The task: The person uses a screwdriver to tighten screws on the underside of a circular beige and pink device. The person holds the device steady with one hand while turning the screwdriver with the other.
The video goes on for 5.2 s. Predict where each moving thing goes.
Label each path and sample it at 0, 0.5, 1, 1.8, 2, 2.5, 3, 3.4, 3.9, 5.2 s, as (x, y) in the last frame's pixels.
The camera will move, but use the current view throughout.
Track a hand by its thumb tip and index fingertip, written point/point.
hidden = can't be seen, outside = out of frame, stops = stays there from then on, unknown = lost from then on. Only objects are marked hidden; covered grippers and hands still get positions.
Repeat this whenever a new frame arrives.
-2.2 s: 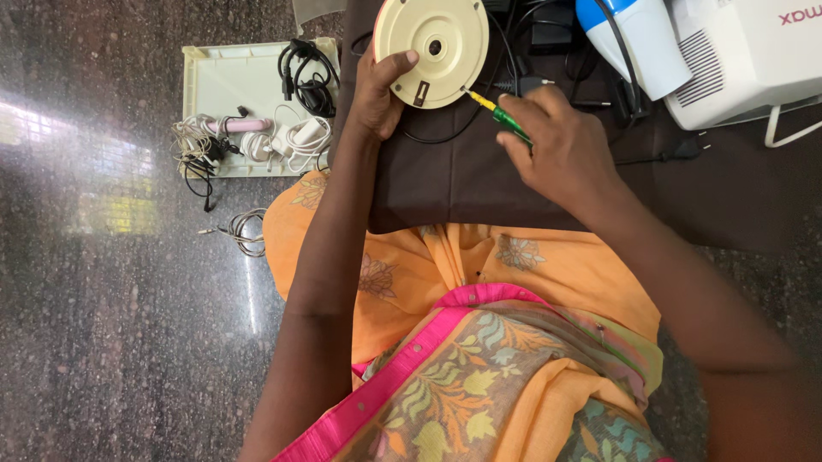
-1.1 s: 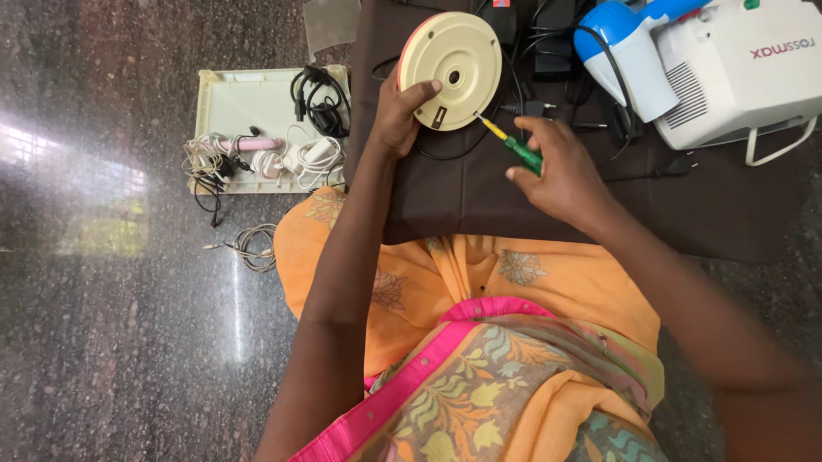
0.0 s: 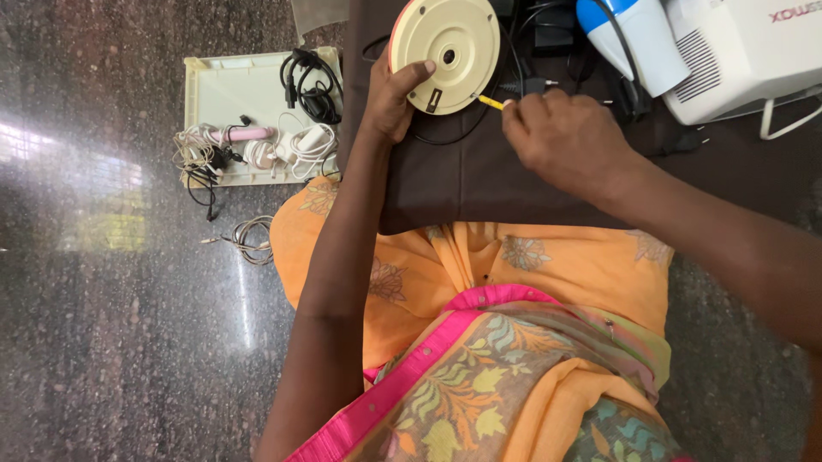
round beige and pink device: (446, 54) (445, 54) (442, 44) (420, 23) (419, 22) (431, 37) (380, 46) (380, 46) (380, 46) (418, 57)
green and yellow screwdriver: (506, 109) (522, 104) (528, 112) (524, 64) (507, 59) (509, 68) (497, 3) (495, 13) (487, 30) (494, 70)
left hand: (427, 68)/(423, 34) (431, 68)/(428, 30) (428, 46)/(413, 7) (395, 10)/outside (403, 7)/outside (420, 12)/(422, 23) outside outside outside (418, 45)/(385, 30)
right hand: (528, 124)/(527, 112) (538, 125)/(539, 105) (535, 122)/(529, 112) (557, 79)/(539, 43) (536, 67)/(533, 36) (524, 75)/(523, 37) (505, 19)/outside outside (474, 34)/outside (534, 62)/(513, 46)

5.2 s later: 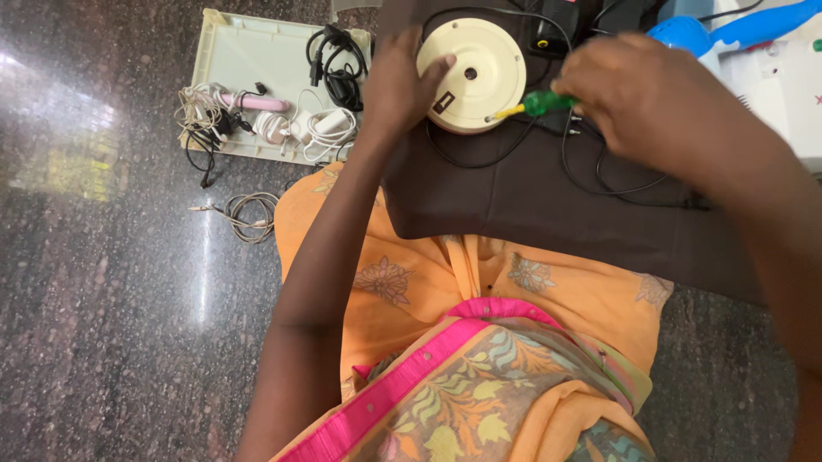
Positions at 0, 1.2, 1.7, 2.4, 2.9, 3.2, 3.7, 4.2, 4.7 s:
round beige and pink device: (470, 74) (475, 62) (475, 61) (475, 59) outside outside outside outside outside
green and yellow screwdriver: (539, 104) (583, 77) (573, 63) (571, 69) (592, 57) (594, 64) (578, 77) (565, 61) (556, 41)
left hand: (455, 55)/(422, 31) (447, 46)/(436, 22) (449, 46)/(438, 21) (448, 49)/(438, 20) outside outside outside outside outside
right hand: (580, 106)/(564, 86) (597, 104)/(610, 77) (603, 98)/(590, 76) (575, 106)/(589, 68) (594, 82)/(609, 59) (601, 87)/(613, 66) (580, 98)/(599, 73) (568, 90)/(577, 63) (551, 72)/(567, 35)

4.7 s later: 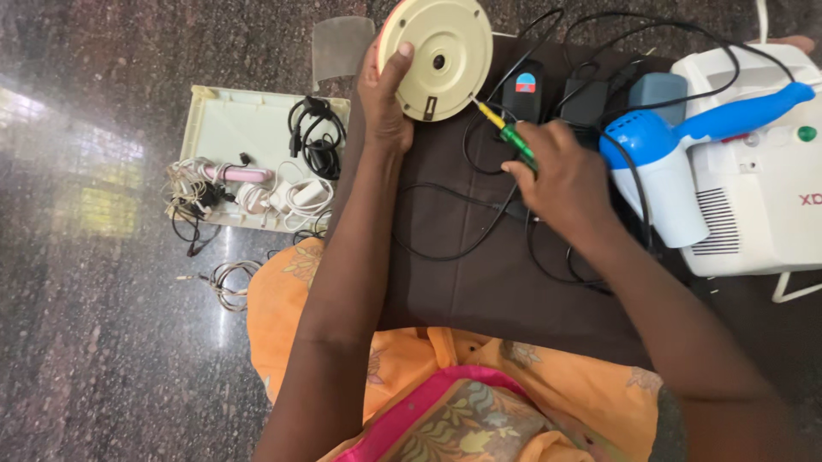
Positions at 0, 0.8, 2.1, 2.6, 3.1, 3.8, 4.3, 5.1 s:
green and yellow screwdriver: (511, 136) (503, 129) (468, 160) (471, 158) (470, 156) (487, 155) (523, 120) (526, 123)
right hand: (509, 163)/(521, 131) (523, 155)/(517, 134) (482, 180)/(481, 162) (483, 176)/(484, 158) (482, 180)/(481, 163) (491, 167)/(496, 144) (535, 134)/(547, 122) (546, 132)/(554, 119)

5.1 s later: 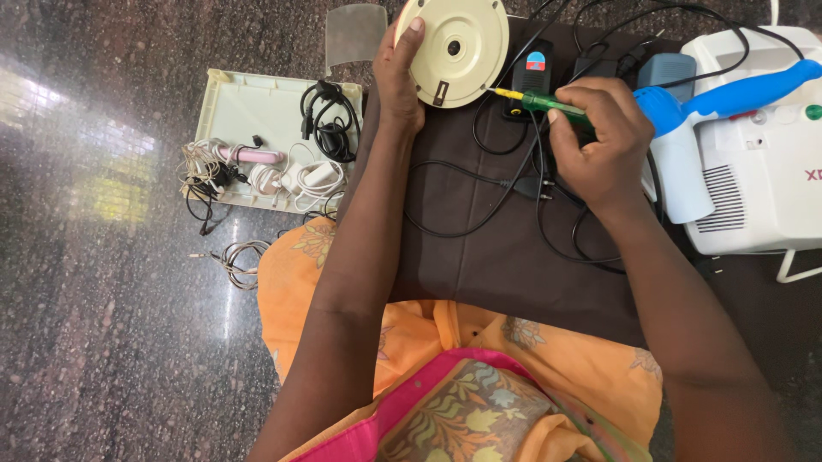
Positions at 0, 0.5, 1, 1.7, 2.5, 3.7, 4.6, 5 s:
round beige and pink device: (452, 46) (453, 47) (455, 48) (470, 63) (468, 61) (473, 63) (472, 64) (463, 65)
green and yellow screwdriver: (536, 103) (527, 117) (520, 120) (586, 79) (551, 77) (572, 52) (487, 31) (453, 21)
left hand: (416, 28)/(422, 8) (416, 30)/(424, 11) (419, 34)/(424, 14) (435, 36)/(446, 19) (435, 36)/(447, 18) (449, 43)/(449, 12) stops
right hand: (556, 112)/(564, 98) (535, 120)/(553, 118) (516, 150)/(523, 131) (597, 95)/(610, 83) (555, 102)/(561, 89) (580, 60)/(591, 34) (496, 51)/(504, 36) (489, 49)/(491, 38)

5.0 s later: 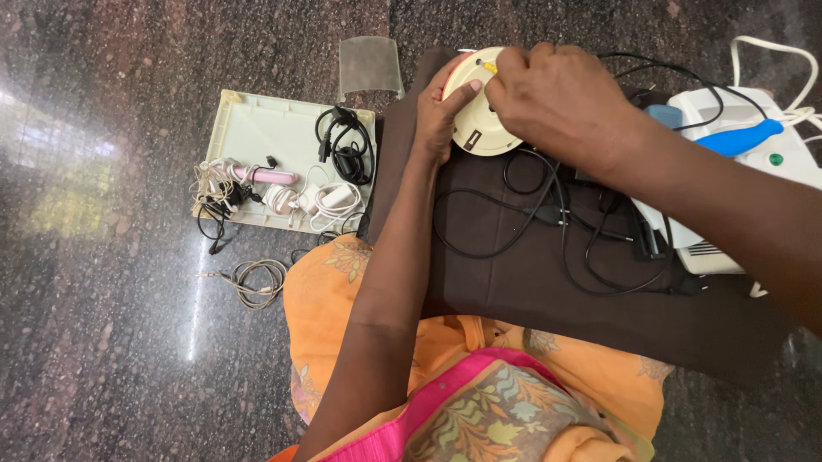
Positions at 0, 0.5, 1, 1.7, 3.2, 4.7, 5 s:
green and yellow screwdriver: (495, 69) (529, 74) (494, 67) (513, 63) (597, 115) (588, 106) (587, 114)
right hand: (524, 95)/(527, 86) (537, 75)/(546, 84) (523, 88)/(523, 80) (523, 54)/(545, 53) (601, 131)/(610, 109) (602, 106)/(602, 122) (585, 142)/(594, 105)

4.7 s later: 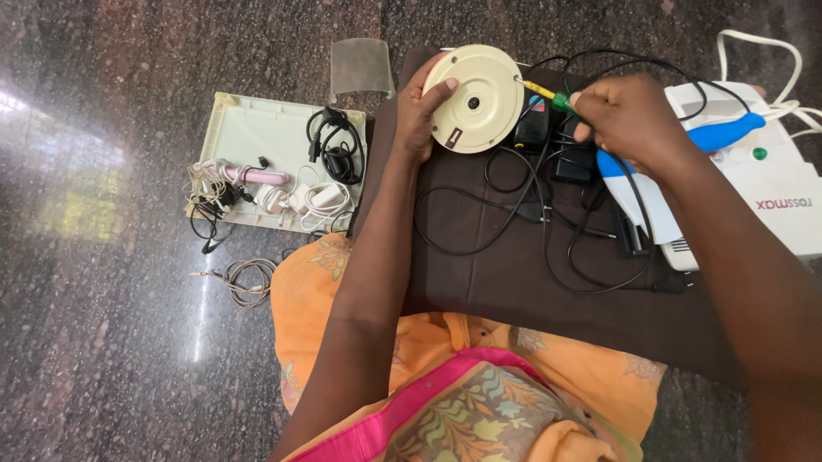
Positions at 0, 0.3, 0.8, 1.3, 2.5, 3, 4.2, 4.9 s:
green and yellow screwdriver: (563, 103) (561, 110) (546, 169) (531, 169) (538, 156) (539, 165) (457, 156) (489, 176)
right hand: (576, 102)/(578, 118) (560, 137)/(567, 101) (554, 182)/(560, 162) (536, 182)/(542, 164) (546, 165)/(550, 147) (543, 178)/(547, 156) (481, 183)/(474, 168) (497, 180)/(493, 187)

